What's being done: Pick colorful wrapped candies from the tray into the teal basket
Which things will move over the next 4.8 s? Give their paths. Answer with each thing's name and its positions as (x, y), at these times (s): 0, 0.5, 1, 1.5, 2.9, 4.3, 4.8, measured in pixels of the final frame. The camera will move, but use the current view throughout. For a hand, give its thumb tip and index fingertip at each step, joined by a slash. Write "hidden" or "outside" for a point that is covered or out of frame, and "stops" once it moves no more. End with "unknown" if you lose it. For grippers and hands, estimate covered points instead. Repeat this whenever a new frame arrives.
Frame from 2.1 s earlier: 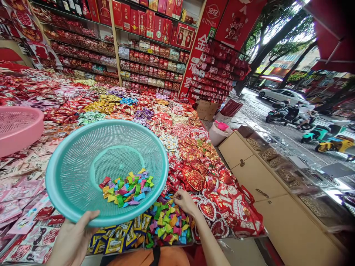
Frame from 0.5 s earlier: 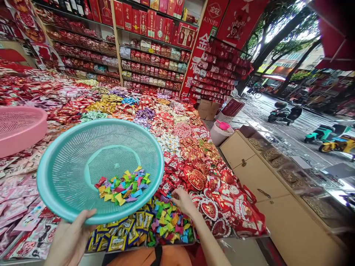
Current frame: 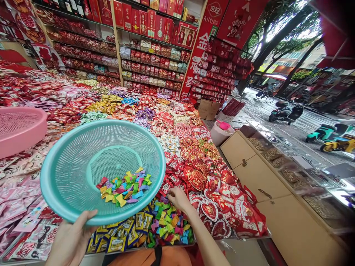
teal plastic basket: (103, 172) (94, 173) (83, 174) (84, 173) (81, 172) (95, 173) (111, 172)
purple wrapped candy: hidden hidden hidden hidden hidden (168, 193) (166, 173)
left hand: (101, 216)/(90, 208) (95, 216)/(82, 211) (88, 215)/(76, 213) (86, 213)/(76, 213) (86, 214)/(73, 211) (95, 216)/(84, 206) (106, 210)/(98, 205)
right hand: (169, 196)/(168, 198) (171, 193)/(166, 186) (172, 192)/(165, 186) (170, 191)/(166, 186) (166, 183)/(168, 181) (170, 192)/(169, 192) (169, 175)/(170, 177)

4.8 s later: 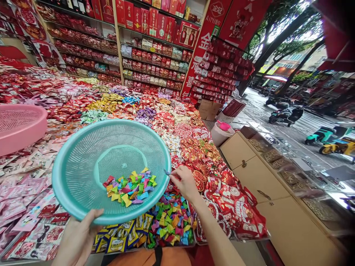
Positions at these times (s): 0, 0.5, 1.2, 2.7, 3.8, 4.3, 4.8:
teal plastic basket: (112, 171) (106, 171) (86, 169) hidden (93, 170) (100, 172) (100, 173)
left hand: (107, 210)/(98, 205) (103, 215)/(93, 206) (90, 211)/(78, 204) unknown
right hand: (170, 175)/(171, 177) (168, 179)/(169, 178) (169, 192)/(169, 196) (173, 175)/(172, 179) (175, 193)/(172, 197) (175, 174)/(174, 179) (167, 173)/(166, 171)

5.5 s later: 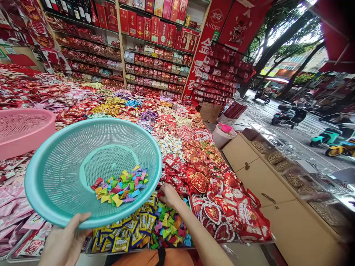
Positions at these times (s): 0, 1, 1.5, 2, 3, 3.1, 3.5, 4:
teal plastic basket: (94, 173) (109, 173) (96, 171) (92, 172) (112, 172) (112, 172) (104, 172) (92, 174)
red wrapped candy: (159, 189) (163, 179) (142, 182) (140, 182) hidden hidden hidden hidden
purple wrapped candy: hidden hidden hidden hidden (150, 184) (148, 183) (143, 183) (137, 182)
left hand: (95, 219)/(82, 210) (104, 213)/(96, 208) (96, 218)/(84, 207) (94, 217)/(79, 209) (104, 210)/(97, 209) (105, 209)/(97, 208) (102, 216)/(91, 209) (94, 218)/(81, 212)
right hand: (161, 198)/(159, 195) (163, 180)/(162, 179) (170, 181)/(168, 183) (164, 199)/(163, 199) (153, 180)/(153, 183) (149, 183)/(149, 185) (170, 178)/(168, 180) (168, 199)/(169, 196)

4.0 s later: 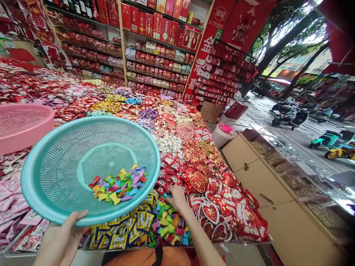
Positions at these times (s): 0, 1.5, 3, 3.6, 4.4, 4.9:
teal plastic basket: (91, 171) (105, 169) (108, 170) (107, 168) (98, 169) (99, 169)
blue wrapped candy: hidden hidden (172, 177) (138, 188) (133, 187) (134, 187)
left hand: (93, 214)/(80, 208) (99, 212)/(93, 200) (102, 209)/(92, 206) (101, 208)/(93, 201) (96, 210)/(86, 205) (96, 212)/(85, 205)
right hand: (167, 197)/(168, 194) (170, 181)/(169, 181) (177, 173)/(177, 179) (165, 178)/(163, 179) (176, 198)/(173, 196) (178, 198)/(175, 200)

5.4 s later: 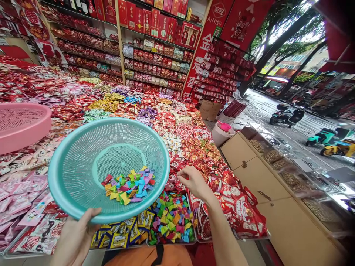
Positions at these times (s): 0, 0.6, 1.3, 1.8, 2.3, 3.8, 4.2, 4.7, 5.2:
teal plastic basket: (109, 171) (117, 171) (116, 172) (100, 170) (102, 170) (109, 169) (113, 170) (115, 171) (97, 169)
purple wrapped candy: (176, 175) (157, 175) (139, 180) hidden hidden hidden hidden hidden hidden
red wrapped candy: hidden hidden hidden hidden hidden (170, 184) (159, 182) hidden hidden
left hand: (104, 211)/(94, 207) (109, 212)/(101, 205) (108, 213)/(100, 204) (99, 210)/(88, 207) (101, 212)/(90, 209) (102, 214)/(95, 205) (109, 209)/(98, 205) (108, 212)/(99, 206) (98, 211)/(86, 202)
right hand: (178, 176)/(177, 179) (163, 173)/(161, 176) (143, 181)/(141, 183) (172, 195)/(170, 196) (172, 197)/(169, 199) (174, 182)/(178, 189) (167, 181)/(166, 187) (174, 175)/(173, 179) (168, 197)/(165, 196)

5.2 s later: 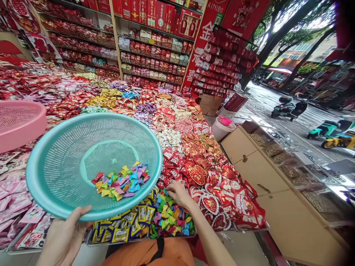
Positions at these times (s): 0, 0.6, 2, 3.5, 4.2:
teal plastic basket: (94, 167) (100, 167) (93, 167) hidden (114, 163)
green wrapped candy: hidden hidden hidden (164, 190) (168, 171)
right hand: (168, 192)/(165, 192) (161, 195)/(160, 196) (174, 174)/(173, 176) (167, 190)/(166, 192) (172, 166)/(172, 170)

